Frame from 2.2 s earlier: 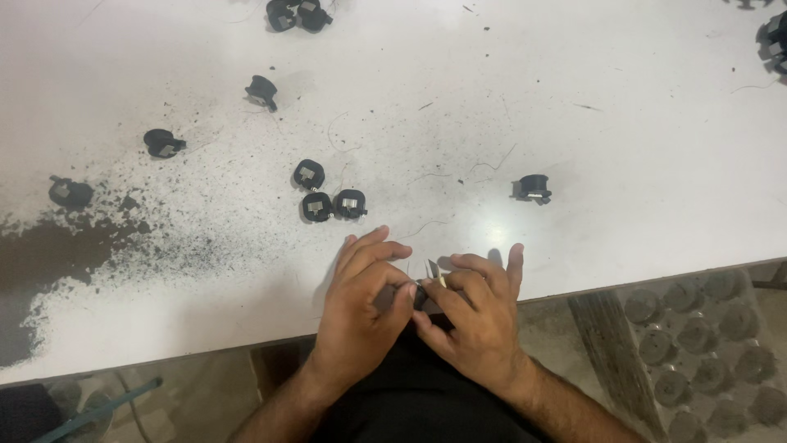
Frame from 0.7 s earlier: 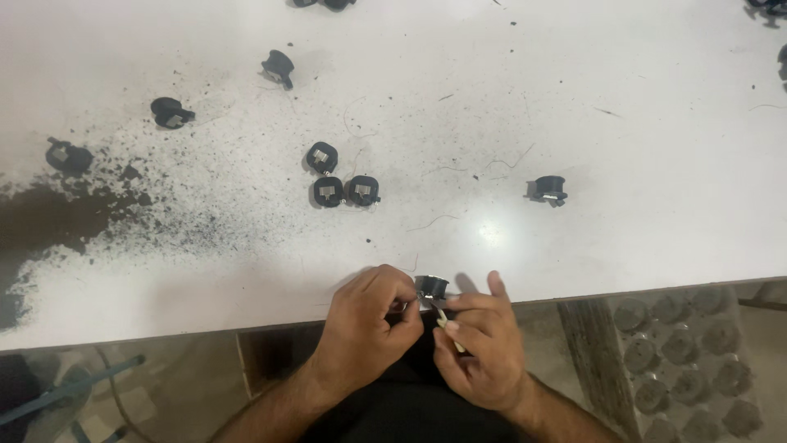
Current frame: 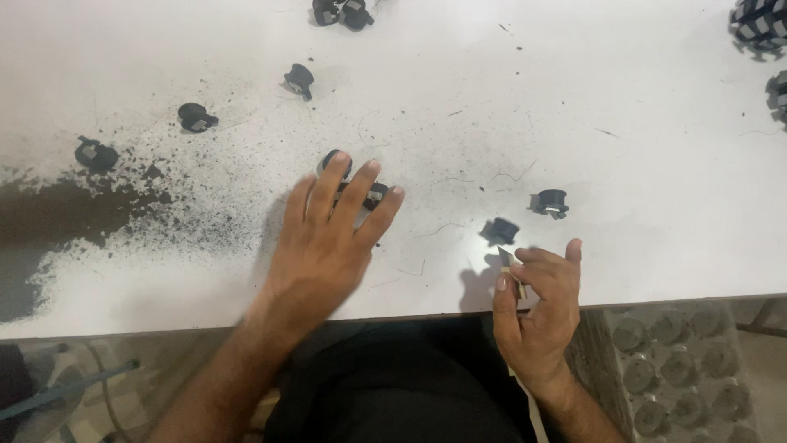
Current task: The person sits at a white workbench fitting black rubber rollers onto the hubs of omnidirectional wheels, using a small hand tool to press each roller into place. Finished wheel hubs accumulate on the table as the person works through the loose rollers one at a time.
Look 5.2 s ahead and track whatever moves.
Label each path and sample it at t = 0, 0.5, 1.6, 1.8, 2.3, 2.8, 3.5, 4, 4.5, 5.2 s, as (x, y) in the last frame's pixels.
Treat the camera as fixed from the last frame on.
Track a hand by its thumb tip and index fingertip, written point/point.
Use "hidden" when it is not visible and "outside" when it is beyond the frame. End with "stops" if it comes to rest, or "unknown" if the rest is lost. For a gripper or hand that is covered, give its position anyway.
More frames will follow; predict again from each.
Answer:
small blade with taped handle: (512, 269) (465, 274) (435, 275) (437, 279) (453, 304) (423, 327) (426, 327) (410, 311) (428, 268) (434, 278)
black plastic roller: (375, 196) (413, 292) (419, 295) (417, 299) (415, 297) (414, 292) (416, 291) (412, 288) (410, 293) (410, 305)
left hand: (363, 234)/(390, 191) (438, 319)/(422, 278) (392, 344)/(401, 319) (397, 315)/(402, 298) (401, 323)/(397, 308) (395, 312)/(390, 308) (400, 304)/(395, 299) (391, 304)/(390, 298) (385, 306)/(381, 300) (390, 310)/(385, 298)
right hand: (502, 278)/(512, 270) (440, 333)/(454, 286) (407, 317)/(422, 285) (409, 319)/(426, 289) (426, 331)/(436, 310) (416, 327)/(421, 320) (419, 333)/(422, 328) (411, 323)/(411, 321) (407, 310)/(420, 277) (414, 323)/(423, 290)

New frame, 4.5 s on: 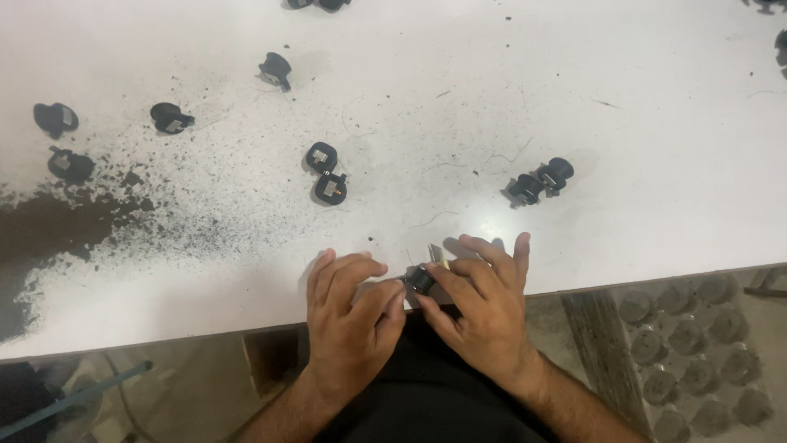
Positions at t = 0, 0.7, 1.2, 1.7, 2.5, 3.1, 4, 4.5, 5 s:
small blade with taped handle: (437, 256) (443, 265) (440, 316) (486, 266) (432, 251) (423, 316) (421, 308) (405, 298) (423, 254)
black plastic roller: (419, 279) (424, 291) (428, 284) (511, 199) stops
black plastic roller: (330, 188) (330, 188) (330, 188) (330, 188) (415, 278) (408, 278) stops
left hand: (398, 295)/(394, 290) (404, 299)/(398, 288) (408, 302)/(397, 301) (337, 240)/(330, 198) (392, 300)/(400, 261) (392, 305)/(389, 293) (392, 294)/(387, 289) (388, 299)/(387, 292) (400, 280)/(392, 268)
right hand: (419, 297)/(429, 266) (427, 309)/(434, 278) (433, 322)/(440, 312) (476, 272)/(486, 264) (411, 292)/(420, 265) (419, 320)/(423, 308) (417, 310)/(417, 305) (411, 310)/(406, 304) (410, 295)/(416, 264)

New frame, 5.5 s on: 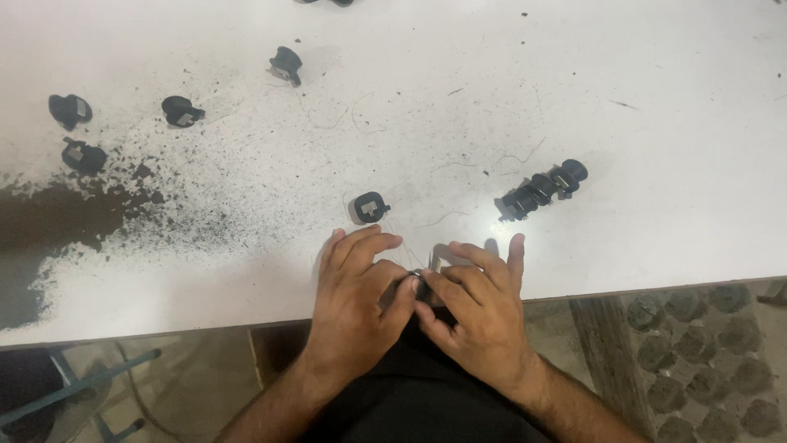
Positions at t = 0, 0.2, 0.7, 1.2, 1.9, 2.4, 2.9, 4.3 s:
small blade with taped handle: (434, 261) (434, 267) (434, 274) (433, 275) (437, 260) (425, 311) (429, 312) (437, 254)
black plastic roller: (418, 284) (418, 293) (417, 298) (411, 296) (416, 288) (417, 284) (420, 280) (500, 194)
black plastic roller: (369, 207) (369, 207) (369, 207) (369, 207) (369, 207) (369, 207) (369, 207) (414, 274)
left hand: (411, 282)/(402, 281) (406, 280)/(399, 281) (408, 297)/(405, 290) (391, 312)/(387, 302) (397, 300)/(388, 299) (399, 304)/(387, 300) stops
right hand: (417, 304)/(425, 275) (419, 312)/(427, 284) (420, 318)/(429, 291) (416, 316)/(426, 290) (424, 312)/(435, 277) (427, 320)/(429, 315) (430, 319)/(431, 314) (414, 293)/(427, 263)

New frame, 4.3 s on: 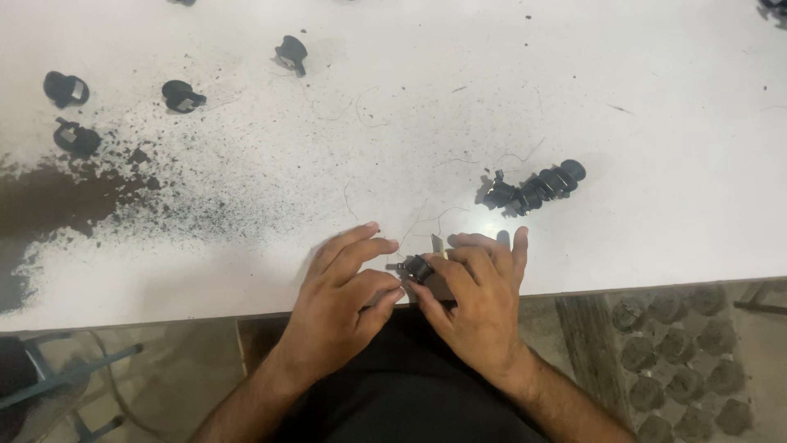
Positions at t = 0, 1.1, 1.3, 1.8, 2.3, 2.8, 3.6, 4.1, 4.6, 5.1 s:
small blade with taped handle: (439, 249) (427, 291) (427, 291) (422, 292) (418, 290) (440, 246) (443, 256) (438, 310) (463, 282) (370, 227)
black plastic roller: (416, 268) (417, 267) (417, 267) (416, 266) (413, 270) (411, 266) (413, 277) (428, 273) (446, 246) (537, 99)
black plastic roller: (77, 138) (77, 138) (77, 138) (77, 138) (77, 138) (77, 138) (77, 138) (77, 138) (77, 138) (197, 168)
black plastic roller: (65, 89) (65, 89) (65, 89) (65, 89) (65, 89) (65, 89) (65, 89) (65, 89) (65, 89) (71, 67)
left hand: (402, 300)/(394, 289) (413, 287)/(409, 283) (408, 282)/(403, 276) (404, 282)/(403, 278) (396, 291)/(398, 282) (398, 281)/(396, 268) (398, 283)/(395, 275) (412, 294)/(400, 290) (404, 273)/(397, 270) (94, 37)/(87, 15)
right hand: (415, 287)/(429, 258) (426, 301)/(432, 294) (429, 299)/(433, 294) (425, 300)/(425, 299) (421, 303)/(421, 300) (418, 286)/(427, 258) (424, 299)/(434, 274) (433, 314)/(441, 306) (448, 266)/(453, 257) (361, 241)/(362, 224)

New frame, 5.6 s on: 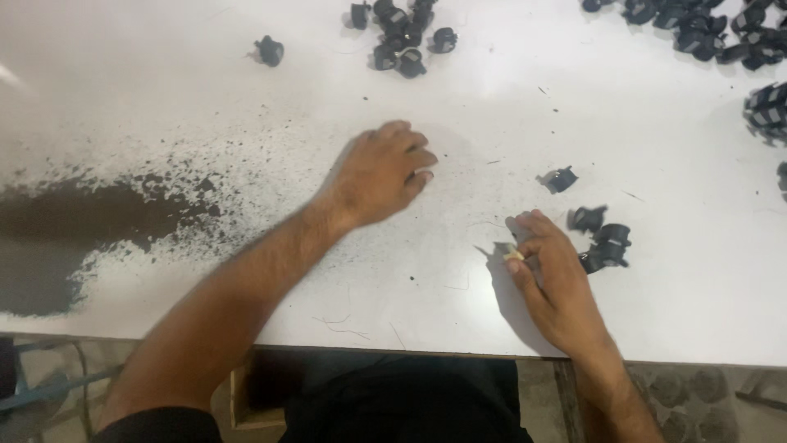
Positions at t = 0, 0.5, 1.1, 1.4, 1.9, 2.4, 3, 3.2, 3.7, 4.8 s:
small blade with taped handle: (509, 252) (551, 304) (467, 313) (472, 320) (453, 373) (449, 363) (447, 366) (443, 358) (468, 316) (457, 326)
black plastic roller: (607, 253) (652, 266) stops
black plastic roller: (615, 235) (653, 229) stops
black plastic roller: (590, 261) (628, 272) stops
black plastic roller: (587, 219) (685, 164) stops
black plastic roller: (341, 248) (420, 279) (439, 334) (446, 338) (440, 338) (444, 338) (440, 335) (439, 336) (445, 338) (443, 348)
black plastic roller: (316, 180) (452, 235) stops
left hand: (431, 181)/(434, 165) (416, 283)/(393, 250) (443, 357)/(430, 315) (431, 354)/(436, 338) (429, 360)/(428, 349) (437, 359)/(436, 354) (430, 351)/(430, 345) (426, 352)/(429, 344) (439, 339)/(431, 333) (428, 354)/(428, 347)
right hand: (511, 264)/(517, 257) (552, 323)/(567, 306) (440, 359)/(456, 324) (437, 353)/(461, 329) (449, 379)/(462, 373) (443, 372)/(453, 369) (444, 376)/(449, 370) (442, 371)/(448, 370) (449, 361)/(462, 331) (440, 367)/(450, 338)

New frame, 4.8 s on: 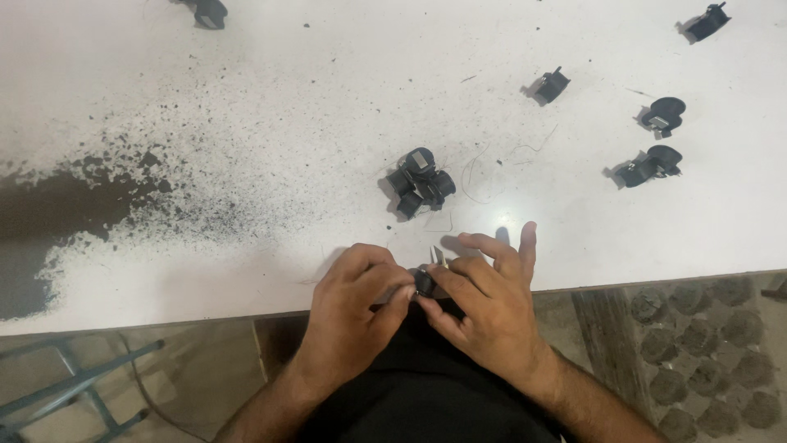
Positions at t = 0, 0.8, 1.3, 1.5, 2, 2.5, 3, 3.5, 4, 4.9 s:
small blade with taped handle: (438, 257) (437, 309) (528, 243) (483, 263) (438, 247) (457, 247) (443, 303) (443, 304) (430, 295) (424, 285)
black plastic roller: (422, 283) (425, 282) (583, 153) stops
black plastic roller: (408, 204) (408, 204) (412, 204) (415, 235) (413, 271) (423, 269) stops
left hand: (406, 291)/(404, 284) (410, 301)/(397, 299) (424, 225)/(400, 192) (414, 251)/(405, 219) (397, 292)/(403, 253) (412, 294)/(405, 285) (410, 290)/(408, 286) (420, 283)/(414, 282) (410, 287)/(407, 284) (407, 289)/(408, 283)
right hand: (424, 303)/(430, 272) (434, 319)/(440, 313) (520, 258)/(529, 251) (489, 285)/(475, 271) (419, 294)/(428, 260) (434, 293)/(448, 266) (435, 303)/(440, 293) (434, 301)/(437, 295) (431, 305)/(431, 305) (429, 296)/(426, 294)

